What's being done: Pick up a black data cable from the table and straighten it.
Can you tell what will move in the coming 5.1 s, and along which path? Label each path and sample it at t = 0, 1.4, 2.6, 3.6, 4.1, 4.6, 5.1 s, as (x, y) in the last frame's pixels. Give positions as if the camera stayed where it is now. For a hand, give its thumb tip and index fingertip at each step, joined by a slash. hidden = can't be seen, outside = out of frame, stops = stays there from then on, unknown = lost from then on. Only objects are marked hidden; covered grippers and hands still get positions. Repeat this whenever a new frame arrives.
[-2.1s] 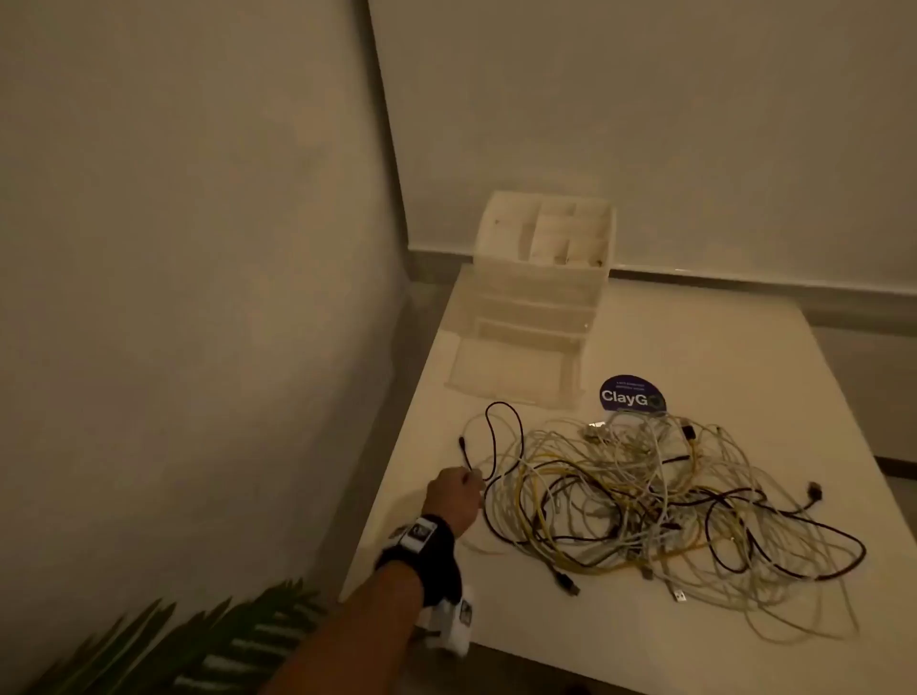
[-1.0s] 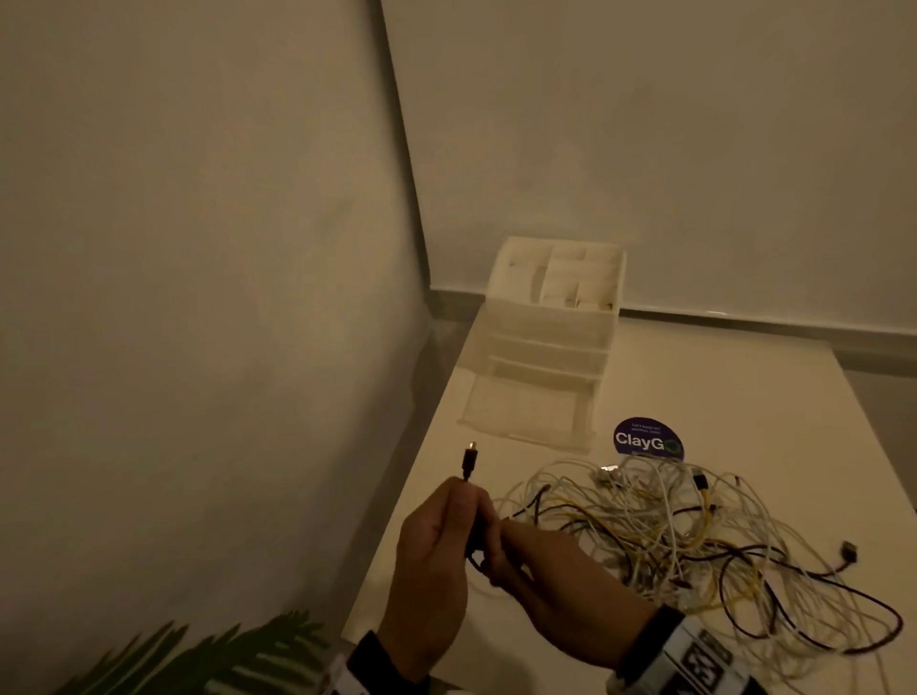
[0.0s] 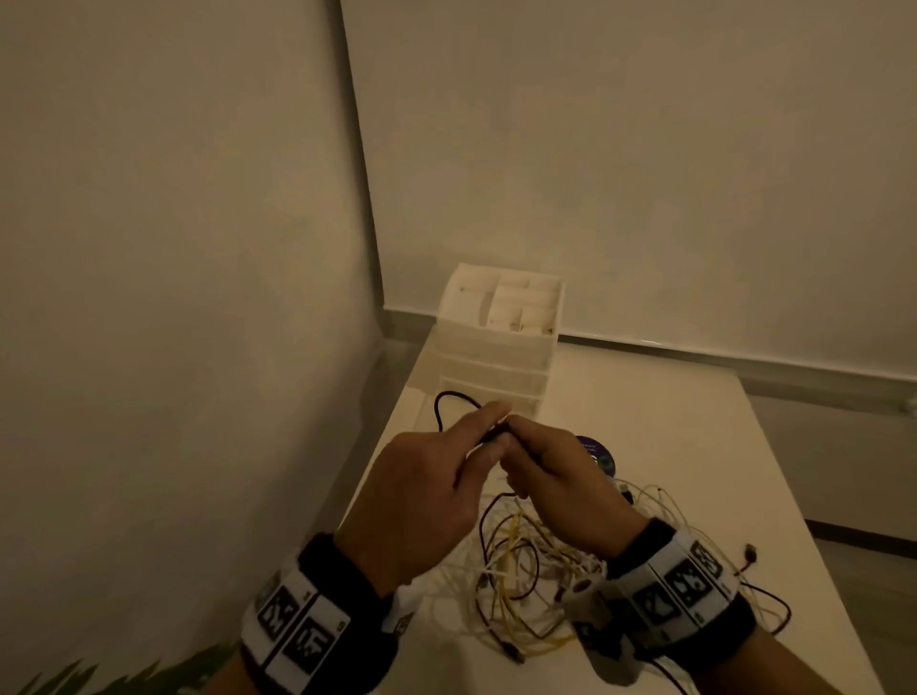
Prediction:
black micro-USB cable: (456, 394) (516, 356) (475, 517) outside outside (422, 615) (568, 408)
dark braided USB cable: (490, 552) (490, 552) (490, 552) (490, 552) (478, 563) (559, 525) (570, 548)
left hand: (504, 445)/(514, 397) (499, 447)/(513, 358) (417, 482)/(407, 484) (276, 556)/(311, 593) (287, 617)/(320, 647) (453, 448)/(476, 484) (585, 423)/(606, 428)
right hand: (496, 431)/(482, 457) (503, 419)/(488, 448) (558, 646)/(517, 627) outside (519, 652)/(510, 637) (618, 361)/(609, 350) (565, 438)/(557, 435)

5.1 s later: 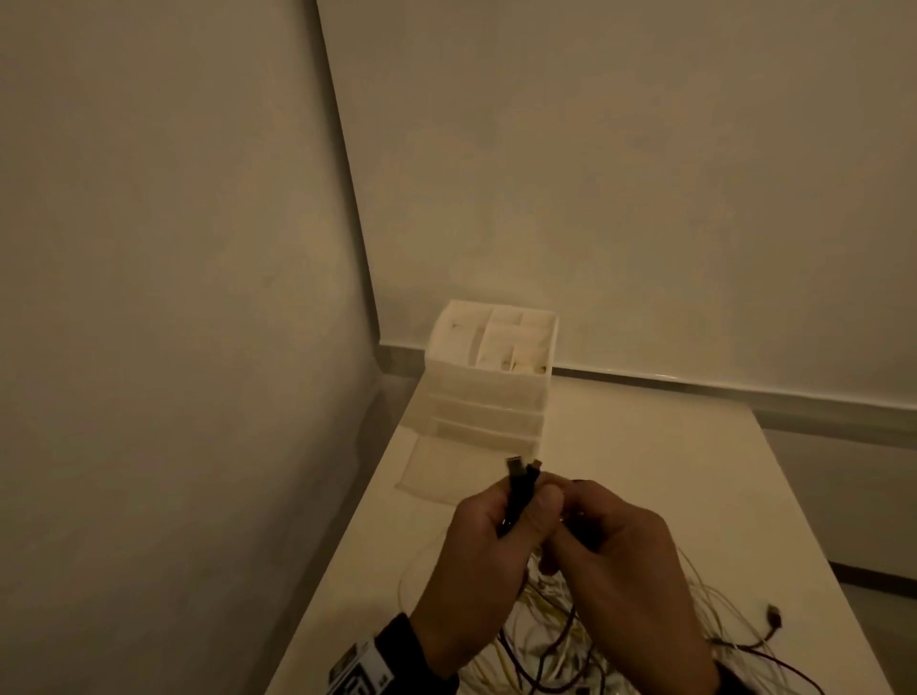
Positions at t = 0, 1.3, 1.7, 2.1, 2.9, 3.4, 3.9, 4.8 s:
black micro-USB cable: (533, 473) outside (319, 680) outside (444, 687) outside outside outside
dark braided USB cable: (523, 659) (405, 627) (283, 589) outside (463, 693) outside hidden outside
left hand: (550, 492)/(578, 496) (458, 515)/(449, 567) (174, 441)/(213, 486) (280, 553)/(301, 504) (453, 502)/(434, 539) (301, 577)/(253, 640) outside outside
right hand: (529, 509)/(518, 507) (504, 579)/(490, 624) (506, 574)/(504, 607) (495, 487)/(483, 512) (523, 530)/(519, 555) unknown

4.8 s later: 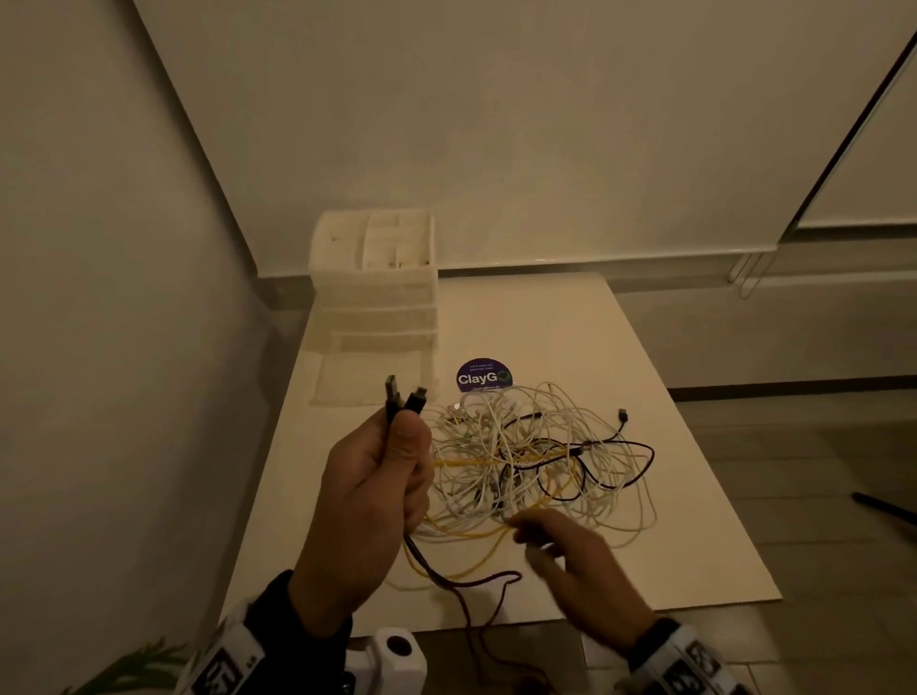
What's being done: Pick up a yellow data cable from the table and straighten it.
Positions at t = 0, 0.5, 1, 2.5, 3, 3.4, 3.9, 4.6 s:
black micro-USB cable: (499, 576) (500, 484) (478, 473) (336, 368) (329, 516) (427, 385) (355, 453) (406, 442)
dark braided USB cable: (461, 602) (477, 508) (463, 495) (266, 368) (339, 410) (392, 440) (330, 504) hidden
yellow data cable: (466, 569) (478, 563) (520, 358) (353, 394) (460, 395) (430, 320) (422, 317) (449, 337)
left hand: (414, 421)/(414, 475) (441, 379)/(428, 443) (419, 367)/(412, 433) (125, 171)/(176, 262) (417, 305)/(425, 317) (382, 193)/(395, 242) (300, 310)/(300, 278) (427, 301)/(437, 290)
right hand: (527, 547)/(508, 527) (562, 442)/(560, 439) (545, 350)/(552, 358) (434, 423)/(444, 445) (412, 317)/(423, 345) (452, 370)/(452, 395) (468, 365)/(458, 367) (456, 338)/(455, 345)

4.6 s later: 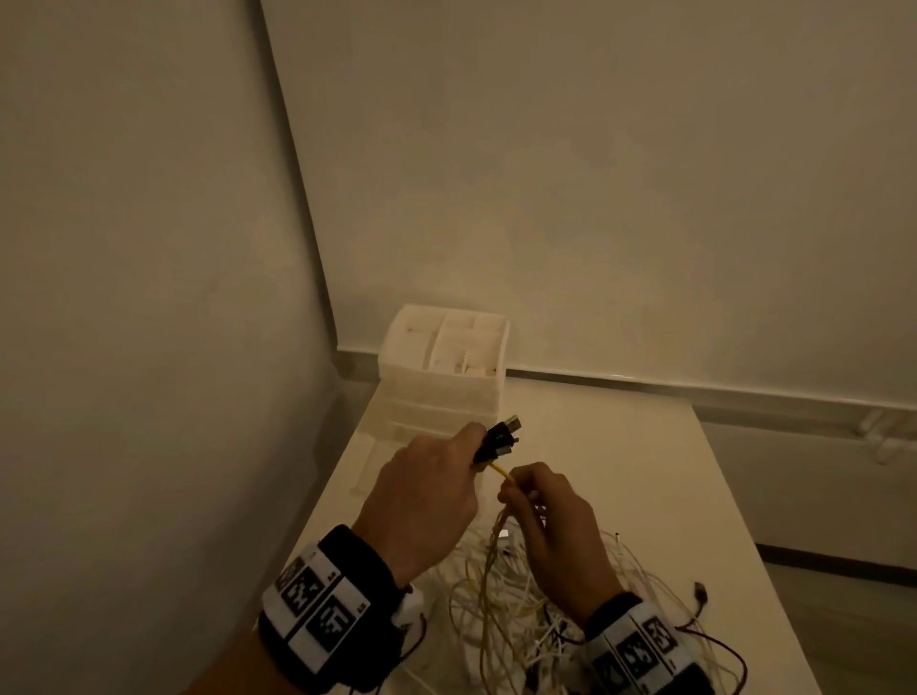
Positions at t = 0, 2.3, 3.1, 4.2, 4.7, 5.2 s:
black micro-USB cable: (421, 633) hidden outside outside outside outside
yellow data cable: (502, 474) hidden outside outside outside outside

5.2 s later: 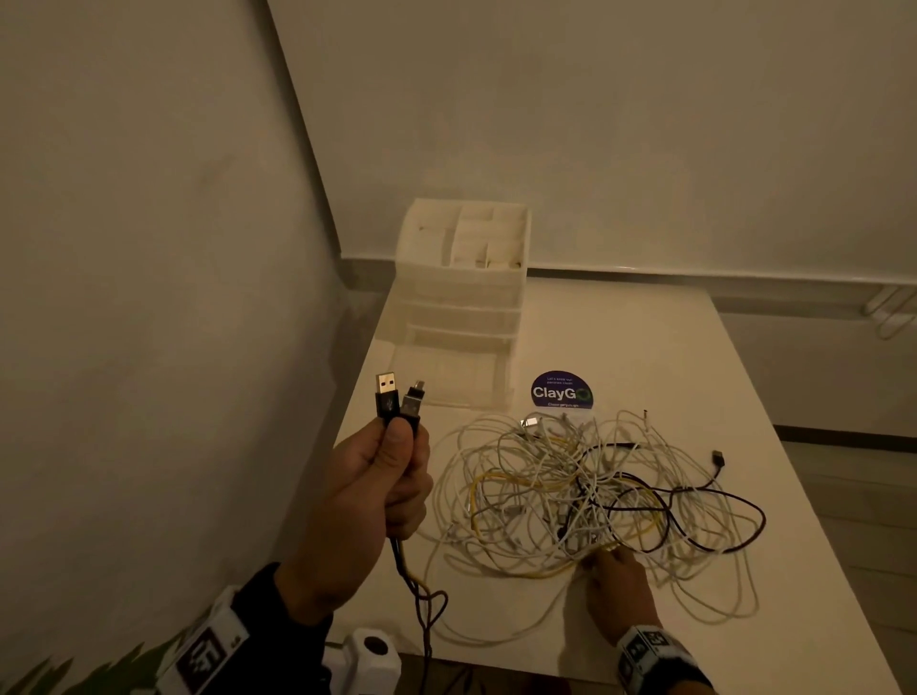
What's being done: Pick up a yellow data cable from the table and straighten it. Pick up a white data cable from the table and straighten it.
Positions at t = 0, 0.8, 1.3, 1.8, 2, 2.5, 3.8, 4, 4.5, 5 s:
black micro-USB cable: (440, 599) (381, 628) (406, 614) (384, 539) (361, 509) (500, 534) hidden hidden hidden outside
dark braided USB cable: (417, 602) (352, 645) (395, 629) (355, 577) (314, 533) (507, 361) hidden hidden hidden outside
yellow data cable: (420, 588) (357, 620) (394, 475) (362, 577) (327, 541) hidden hidden hidden hidden outside
white data cable: (523, 631) (448, 574) (432, 526) (440, 512) (444, 481) (609, 321) hidden hidden hidden outside
tangled pile of cables: (573, 494) (573, 494) (573, 494) (573, 494) (559, 510) (570, 485) (590, 511) stops
left hand: (408, 428)/(417, 471) (321, 439)/(344, 484) (434, 453)/(431, 493) (286, 333)/(303, 385) (211, 280)/(238, 345) (555, 385)/(569, 364) unknown
right hand: (598, 580)/(585, 563) (427, 583)/(433, 591) (443, 592)/(410, 520) (519, 567)/(509, 577) (587, 542)/(584, 545) (653, 367)/(643, 393) unknown

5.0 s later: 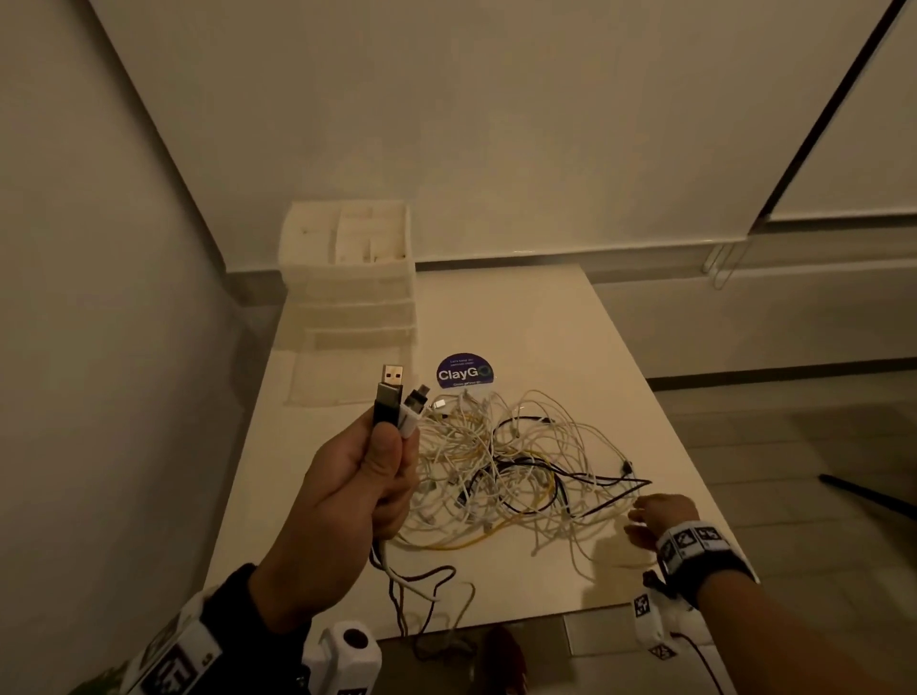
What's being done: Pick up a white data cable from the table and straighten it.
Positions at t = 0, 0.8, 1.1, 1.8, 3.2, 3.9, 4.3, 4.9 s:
black micro-USB cable: (444, 573) (470, 454) (467, 448) (420, 473) (349, 519) (344, 450) (325, 531) (254, 645)
dark braided USB cable: (394, 595) (432, 469) (428, 464) (381, 486) (400, 373) (304, 466) (271, 570) (215, 693)
yellow data cable: (401, 595) (438, 468) (434, 463) (385, 490) (383, 396) (294, 342) (241, 407) outside
white data cable: (451, 609) (481, 473) (476, 471) (422, 496) (415, 383) (350, 491) (294, 558) (259, 675)
black USB cable: (566, 476) (570, 481) (572, 486) (533, 392) (430, 406) (406, 409) (363, 589) (325, 690)
left hand: (396, 431)/(408, 471) (429, 348)/(431, 395) (426, 347)/(428, 394) (376, 329)/(399, 368) (419, 401)/(427, 391) (326, 322)/(336, 342) (278, 386)/(294, 424) (246, 438)/(203, 513)
right hand: (641, 502)/(637, 504) (597, 462)/(611, 471) (596, 474)/(602, 480) (556, 301)/(527, 316) (444, 400)/(439, 408) (466, 464)/(446, 485) unknown

